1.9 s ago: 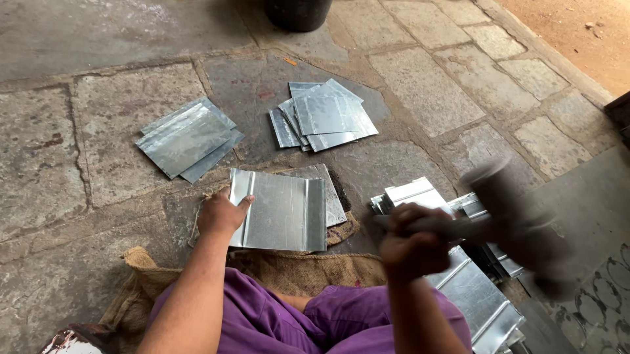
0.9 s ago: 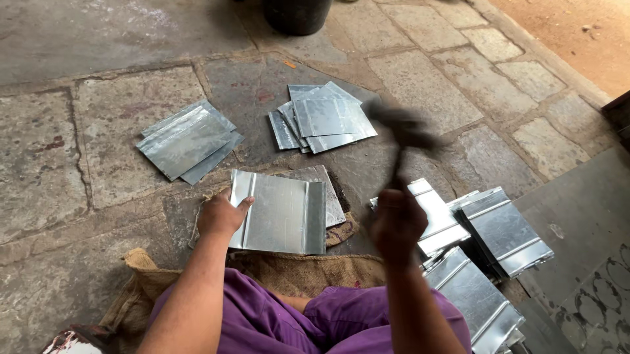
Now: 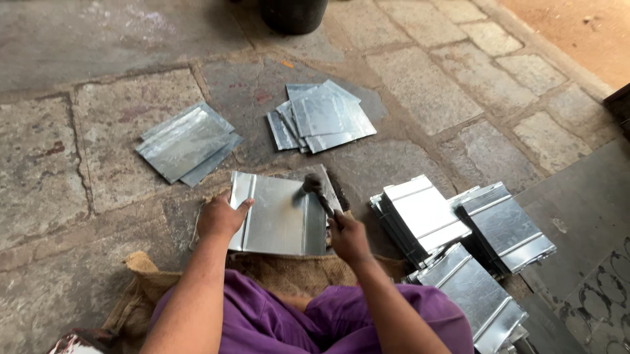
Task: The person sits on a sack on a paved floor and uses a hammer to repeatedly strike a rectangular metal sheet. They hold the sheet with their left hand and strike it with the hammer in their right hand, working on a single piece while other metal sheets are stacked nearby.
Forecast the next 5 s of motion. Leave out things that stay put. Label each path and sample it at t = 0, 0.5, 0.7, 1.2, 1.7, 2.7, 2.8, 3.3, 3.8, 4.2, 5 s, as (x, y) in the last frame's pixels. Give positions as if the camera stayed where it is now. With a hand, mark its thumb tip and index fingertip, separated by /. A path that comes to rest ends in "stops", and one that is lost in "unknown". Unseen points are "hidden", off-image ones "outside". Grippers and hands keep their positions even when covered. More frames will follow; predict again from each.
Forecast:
ball-peen hammer: (324, 202) (354, 190) (333, 183) (334, 187) (335, 184) (360, 196) (361, 196) (389, 166) (331, 213) (380, 217) (352, 192)
ridged rectangular metal sheet: (279, 214) (278, 214) (276, 214) (275, 219) (275, 217) (273, 186) (277, 184) (262, 189) (264, 190) stops
left hand: (255, 201)/(227, 195) (254, 203)/(231, 194) (253, 199)/(228, 191) (253, 202)/(230, 192) (249, 201)/(224, 195) (231, 188)/(227, 198) (240, 192)/(231, 203) (244, 187)/(208, 194) (247, 187)/(211, 195) (248, 188)/(213, 196) (249, 188)/(219, 199)
right hand: (338, 209)/(335, 206) (351, 213)/(351, 201) (341, 206)/(341, 195) (341, 201)/(341, 195) (342, 202)/(340, 201) (357, 205)/(359, 204) (357, 205)/(358, 204) (381, 202)/(381, 196) (339, 234)/(337, 226) (360, 236)/(361, 222) (356, 226)/(351, 226)

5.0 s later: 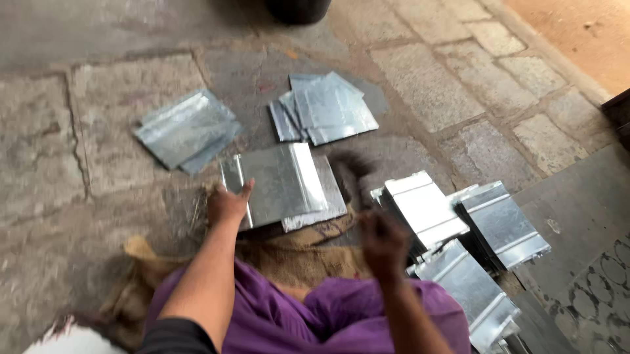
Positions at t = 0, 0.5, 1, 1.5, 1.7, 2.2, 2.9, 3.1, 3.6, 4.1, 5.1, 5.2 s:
ball-peen hammer: (360, 189) (331, 215) (375, 219) (471, 248) (340, 208) (333, 211) (343, 200) (480, 191) (426, 176) (378, 170) (331, 208) (352, 185)
ridged rectangular metal sheet: (274, 186) (275, 186) (278, 194) (276, 196) (278, 195) (277, 200) (277, 203) (277, 202) (275, 202) (275, 202) (279, 207) (277, 209)
left hand: (255, 182)/(225, 192) (257, 185)/(223, 191) (257, 190)/(226, 197) (255, 191)/(229, 204) (254, 190)/(228, 203) (255, 193)/(230, 207) (254, 191)/(226, 202) (255, 195)/(230, 209) (251, 195)/(227, 211) (253, 195)/(226, 208) (259, 199)/(227, 203) (259, 198)/(225, 201)
right hand: (363, 221)/(358, 222) (338, 237)/(338, 226) (367, 233)/(372, 220) (399, 232)/(402, 220) (351, 228)/(350, 223) (350, 230)/(346, 228) (345, 223)/(341, 224) (432, 219)/(413, 214) (407, 214)/(397, 209) (380, 202)/(374, 211) (337, 227)/(338, 220) (356, 215)/(357, 206)

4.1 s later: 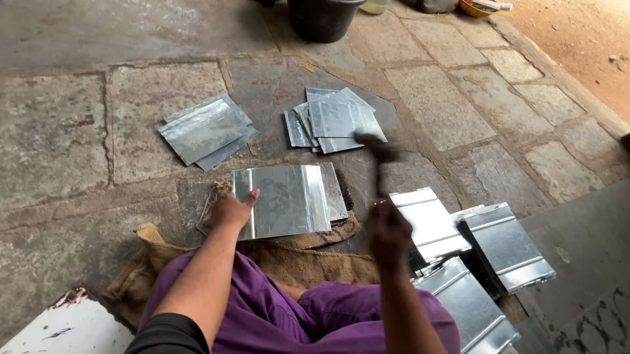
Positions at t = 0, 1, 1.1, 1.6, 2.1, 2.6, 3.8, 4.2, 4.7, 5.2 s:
ball-peen hammer: (380, 175) (332, 209) (354, 188) (347, 198) (337, 202) (330, 202) (366, 181) (337, 190) (342, 183) (345, 181)
ridged rectangular metal sheet: (281, 202) (283, 206) (282, 208) (284, 211) (284, 209) (283, 205) (281, 215) (278, 216) (276, 214) (276, 208)
left hand: (260, 192)/(233, 203) (265, 196)/(234, 199) (265, 195)/(233, 196) (266, 196)/(233, 179) (265, 197)/(232, 180) (264, 196)/(233, 179) (263, 197)/(233, 177) (260, 196)/(230, 179) (256, 195)/(225, 180) (252, 190)/(229, 187)
right hand: (379, 206)/(373, 215) (337, 228)/(339, 221) (355, 216)/(357, 209) (349, 220)/(346, 221) (346, 215)/(345, 210) (336, 219)/(340, 210) (362, 211)/(358, 208) (341, 211)/(344, 207) (343, 204)/(341, 203) (349, 209)/(348, 203)

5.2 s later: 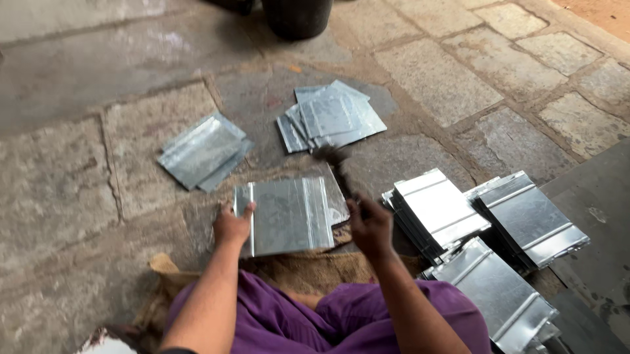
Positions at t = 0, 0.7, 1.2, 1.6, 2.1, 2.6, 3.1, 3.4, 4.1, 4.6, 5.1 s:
ball-peen hammer: (342, 179) (358, 184) (366, 179) (352, 177) (343, 191) (343, 210) (364, 207) (345, 216) (353, 194) (353, 191) (338, 198)
ridged rectangular metal sheet: (283, 216) (285, 212) (286, 215) (283, 210) (281, 206) (277, 204) (277, 205) (274, 203) (280, 209) stops
left hand: (256, 203)/(235, 205) (255, 201)/(238, 212) (257, 202)/(233, 207) (251, 200)/(234, 211) (251, 196)/(232, 208) (247, 194)/(233, 208) (243, 196)/(229, 206) (243, 195)/(230, 207) (248, 199)/(229, 207) stops
right hand: (351, 206)/(349, 200) (355, 211)/(352, 199) (361, 209)/(356, 204) (358, 207)/(357, 195) (352, 222)/(351, 216) (356, 236)/(356, 227) (371, 233)/(366, 234) (360, 229)/(358, 226) (358, 215)/(357, 217) (357, 212)/(354, 207) (348, 214)/(349, 212)

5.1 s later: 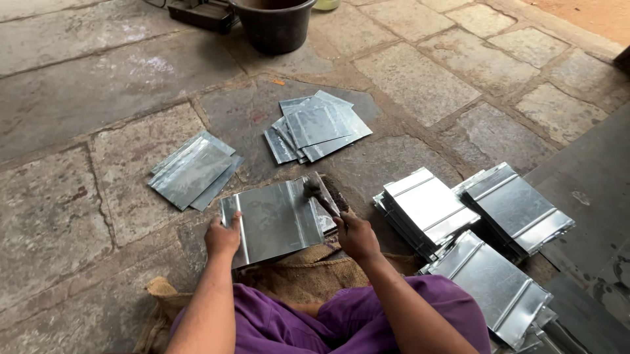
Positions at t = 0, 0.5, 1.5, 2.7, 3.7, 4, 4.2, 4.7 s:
ball-peen hammer: (327, 204) (335, 207) (372, 205) (323, 211) (325, 206) (360, 185) (327, 203) (325, 198)
ridged rectangular metal sheet: (272, 222) (278, 226) (289, 212) (284, 215) (288, 219) stops
left hand: (242, 214)/(226, 222) (243, 214)/(225, 221) (239, 225)/(238, 216) (258, 218)/(238, 224) (258, 220)/(243, 229) (258, 224)/(242, 234) (256, 222)/(235, 227) (253, 220)/(232, 225)
right hand: (338, 219)/(339, 216) (346, 227)/(349, 219) (369, 217)/(366, 222) (337, 221)/(337, 213) (338, 212)/(338, 206) (352, 212)/(350, 207) (338, 221)/(340, 216) (331, 215)/(334, 206)

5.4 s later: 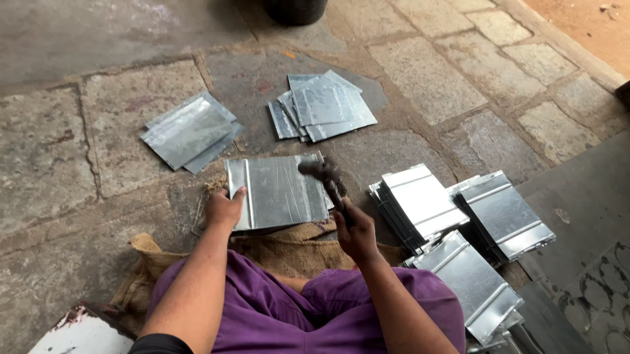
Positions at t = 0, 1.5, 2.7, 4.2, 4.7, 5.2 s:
ball-peen hammer: (333, 191) (373, 189) (371, 188) (323, 170) (327, 173) (314, 201)
ridged rectangular metal sheet: (278, 192) (272, 177) (285, 189) (315, 199) stops
left hand: (244, 188)/(228, 197) (236, 145)/(230, 147) (254, 185)/(243, 189) (281, 200)/(266, 186) stops
right hand: (334, 213)/(335, 206) (368, 205)/(366, 205) (365, 207)/(364, 208) (321, 196)/(327, 182) (324, 194)/(324, 191) (327, 217)/(329, 209)

